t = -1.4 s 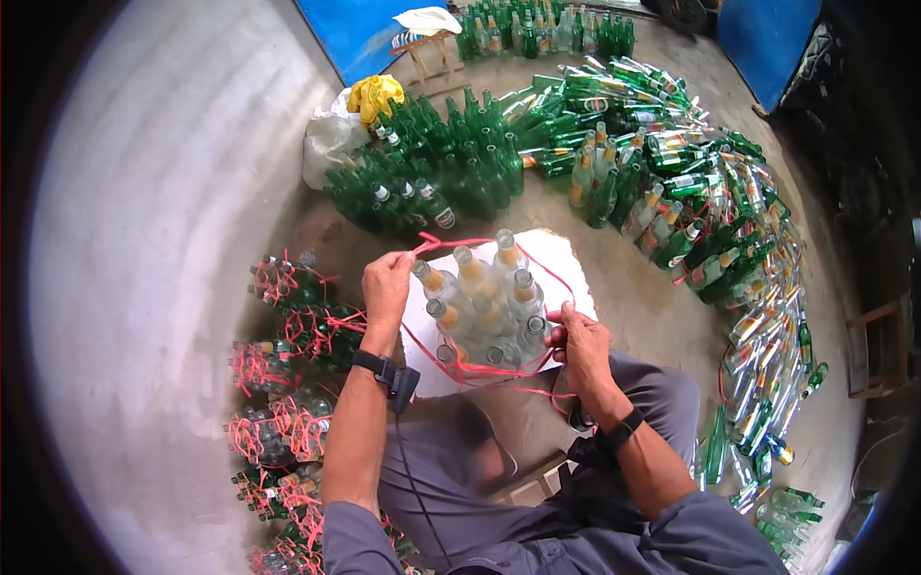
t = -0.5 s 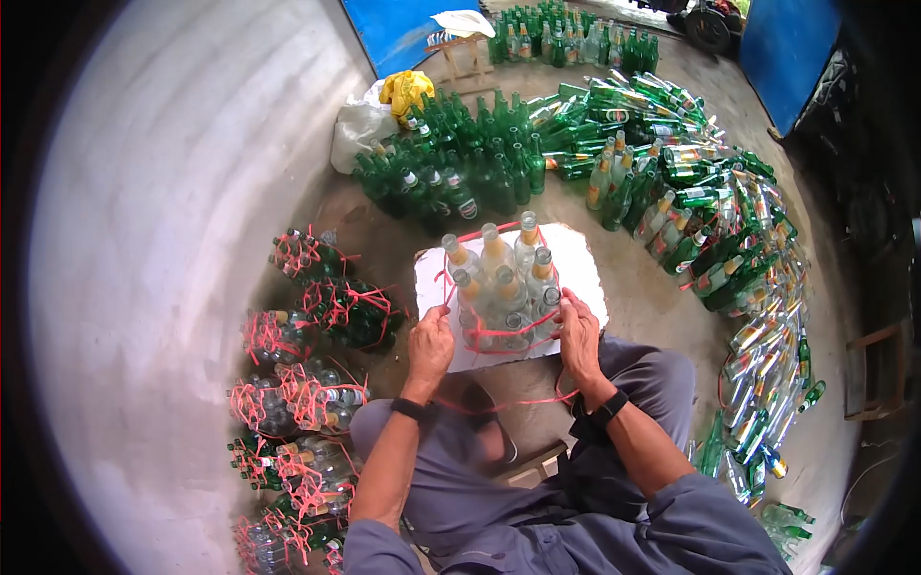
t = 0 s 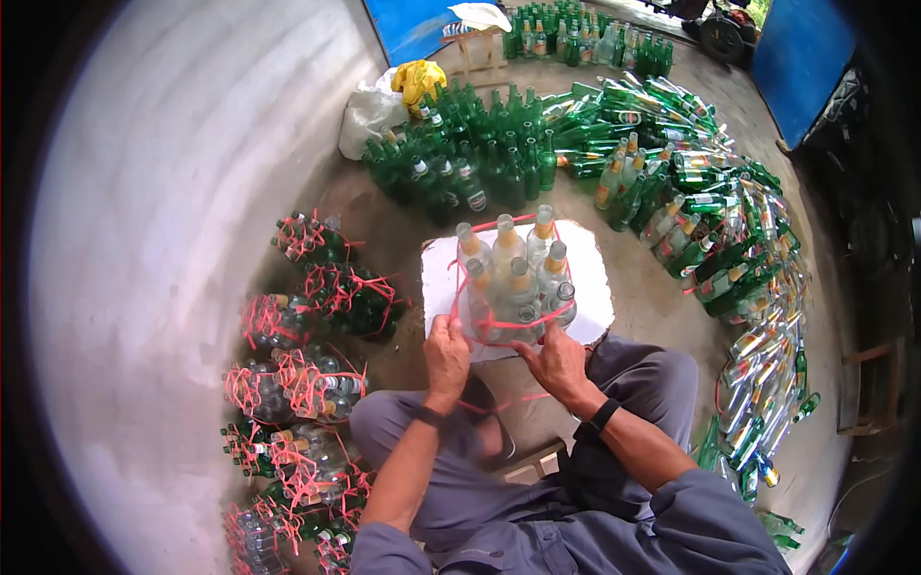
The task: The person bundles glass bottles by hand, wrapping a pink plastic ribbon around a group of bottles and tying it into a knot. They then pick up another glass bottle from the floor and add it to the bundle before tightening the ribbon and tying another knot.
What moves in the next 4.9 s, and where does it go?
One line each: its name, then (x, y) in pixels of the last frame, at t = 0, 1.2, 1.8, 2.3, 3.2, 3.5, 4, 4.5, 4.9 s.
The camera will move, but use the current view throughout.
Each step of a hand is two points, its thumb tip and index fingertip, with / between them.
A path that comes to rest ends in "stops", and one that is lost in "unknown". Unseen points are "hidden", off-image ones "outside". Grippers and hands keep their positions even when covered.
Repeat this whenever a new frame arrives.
left hand: (455, 320)/(458, 328) (473, 335)/(476, 345) (482, 345)/(480, 356) (483, 342)/(480, 352) (501, 365)/(504, 370) (483, 368)/(488, 367) (485, 326)/(497, 330) (497, 326)/(509, 329) (500, 326)/(509, 323)
right hand: (516, 345)/(545, 325) (485, 345)/(501, 334) (481, 329)/(488, 322) (477, 324)/(492, 320) (486, 346)/(491, 346) (487, 343)/(493, 348) (494, 357)/(501, 361) (475, 273)/(488, 268) (461, 278)/(491, 278)

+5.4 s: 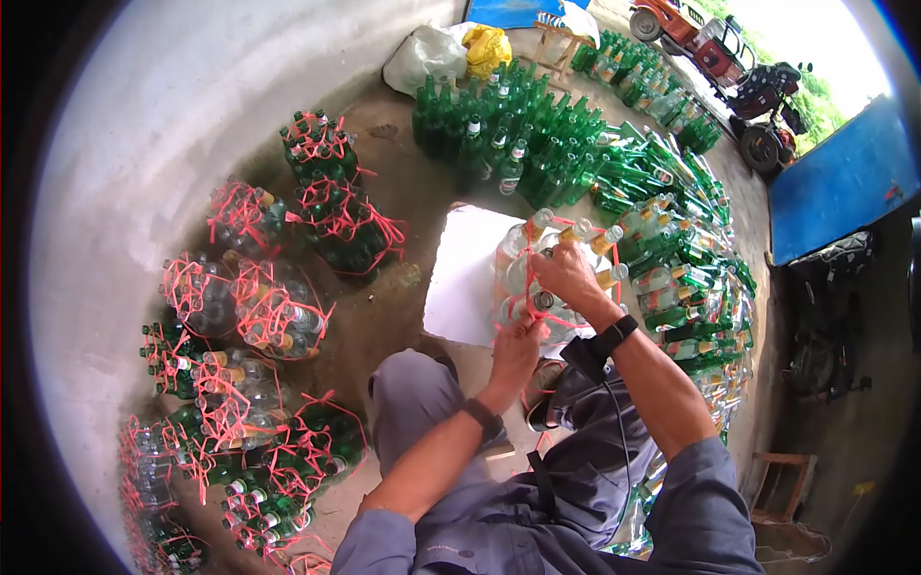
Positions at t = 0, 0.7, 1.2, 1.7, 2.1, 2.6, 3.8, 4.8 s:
right hand: (535, 261)/(553, 270) (530, 265)/(542, 268) (512, 258)/(524, 266) (530, 269)/(540, 274) (601, 278)/(621, 280) (607, 281)/(617, 283) (570, 277)/(584, 273) (579, 273)/(598, 268)

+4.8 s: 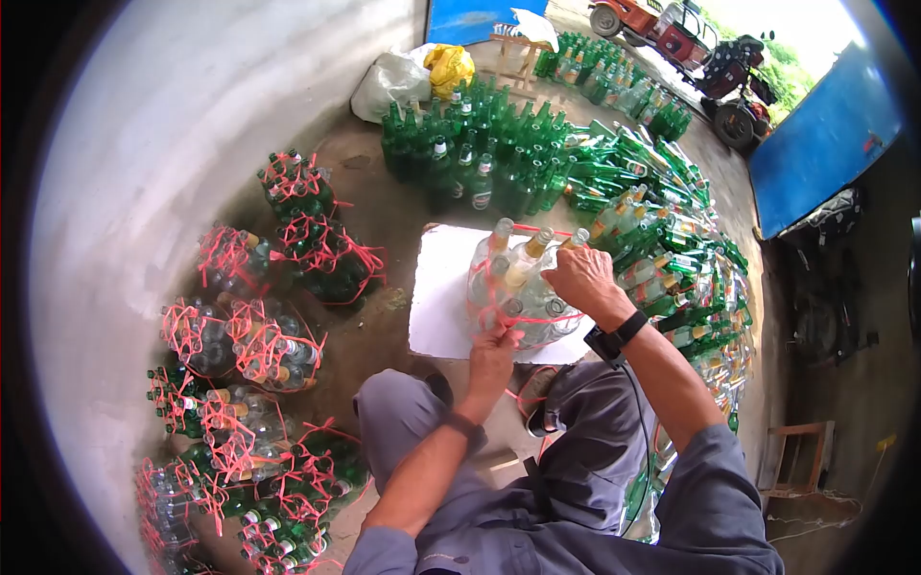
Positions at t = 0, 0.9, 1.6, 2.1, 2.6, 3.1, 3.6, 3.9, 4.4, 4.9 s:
pink plastic ribbon: (511, 319) (505, 321) (488, 326) (526, 316) stops
bundle of clear glass bottles: (527, 287) (543, 286) (573, 286) (545, 294) stops
right hand: (546, 277)/(566, 268) (492, 264)/(497, 260) (559, 290)/(563, 285) (635, 432)/(638, 437) (560, 511)/(560, 517) (575, 483)/(568, 489) (580, 478)/(573, 482) (555, 513)/(552, 517) (593, 481)/(585, 488) (617, 469)/(616, 470)

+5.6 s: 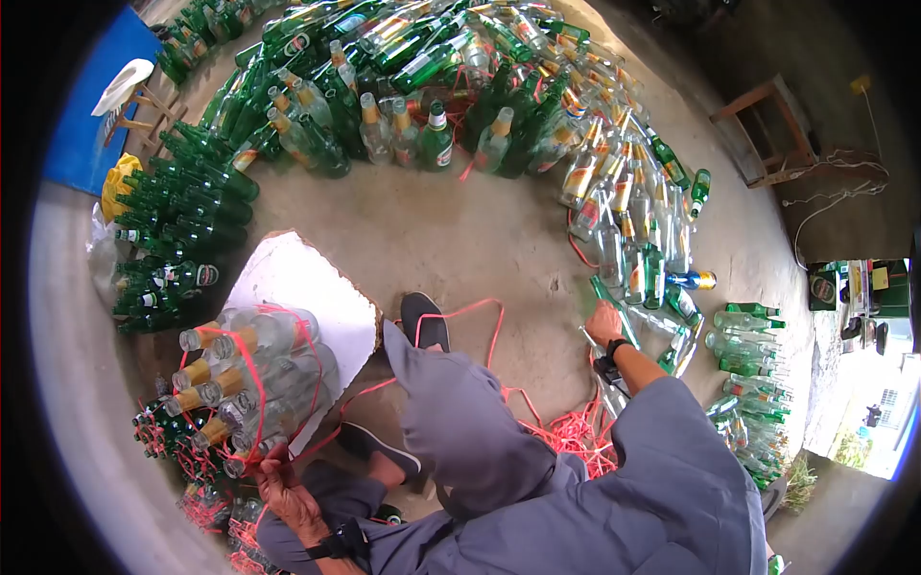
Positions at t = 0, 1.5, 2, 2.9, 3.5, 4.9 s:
bundle of clear glass bottles: (259, 385) (244, 389) (255, 390) (240, 404) (241, 401) (255, 389)
green glass bottle: (604, 298) hidden (607, 324) (530, 303) (488, 311) (636, 371)
right hand: (594, 318)/(599, 307) (584, 334)/(587, 327) (612, 310)/(623, 307) (573, 286)/(571, 277) (525, 305)/(528, 289) (663, 363)/(666, 363)

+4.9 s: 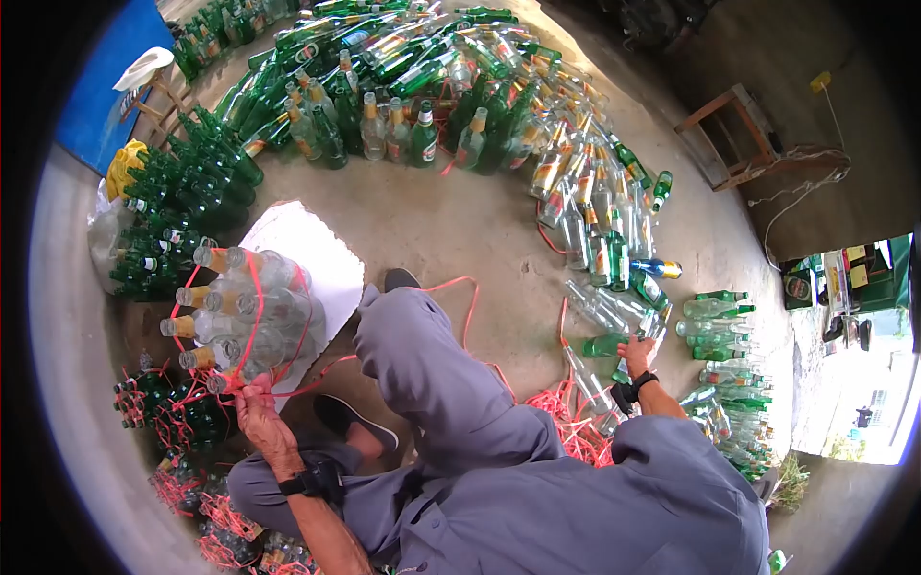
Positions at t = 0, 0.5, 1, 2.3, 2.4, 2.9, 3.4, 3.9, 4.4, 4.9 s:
bundle of clear glass bottles: (250, 318) (253, 317) (254, 318) (244, 313) (243, 313) (244, 311) (237, 317) (229, 325) (222, 336) (220, 347)
clear glass bottle: (622, 306) (622, 306) (622, 306) hidden hidden (535, 274) (503, 252) (436, 209) (165, 241) (171, 351)
right hand: (631, 334)/(634, 335) (632, 341)/(636, 349) (622, 322)/(638, 309) (562, 297)/(562, 291) (559, 298)/(559, 295) (545, 288)/(546, 285) (510, 270)/(513, 263) (450, 180)/(455, 166) (75, 250)/(98, 176) (136, 373)/(115, 355)

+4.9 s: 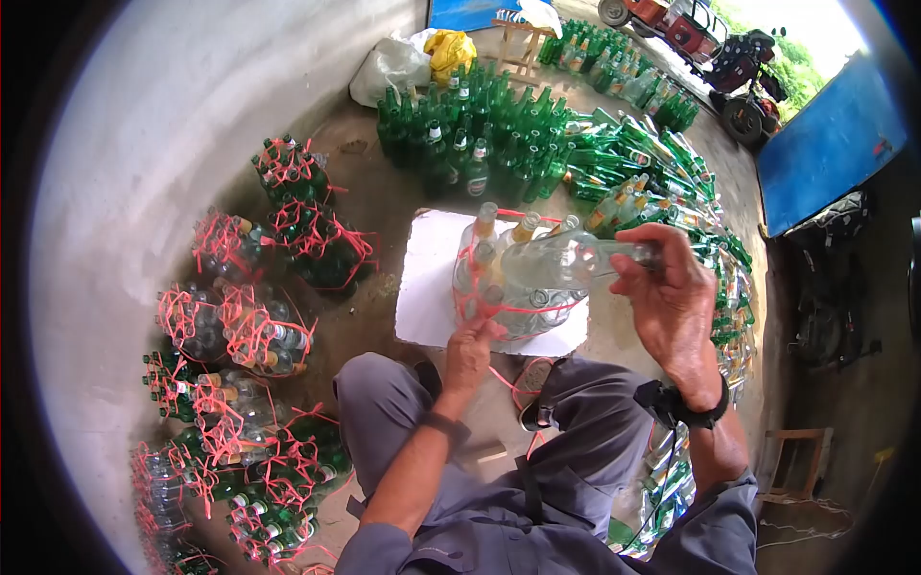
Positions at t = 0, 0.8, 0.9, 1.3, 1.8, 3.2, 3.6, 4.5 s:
clear glass bottle: (568, 262) (515, 267) (515, 268) (518, 264) (522, 259) (514, 257) (511, 256) (502, 271)
right hand: (618, 262)/(633, 237) (535, 268)/(545, 234) (541, 278)/(550, 252) (544, 263)/(559, 243) (541, 256)/(554, 229) (523, 232)/(520, 229) (519, 241)/(525, 233) (494, 267)/(515, 262)

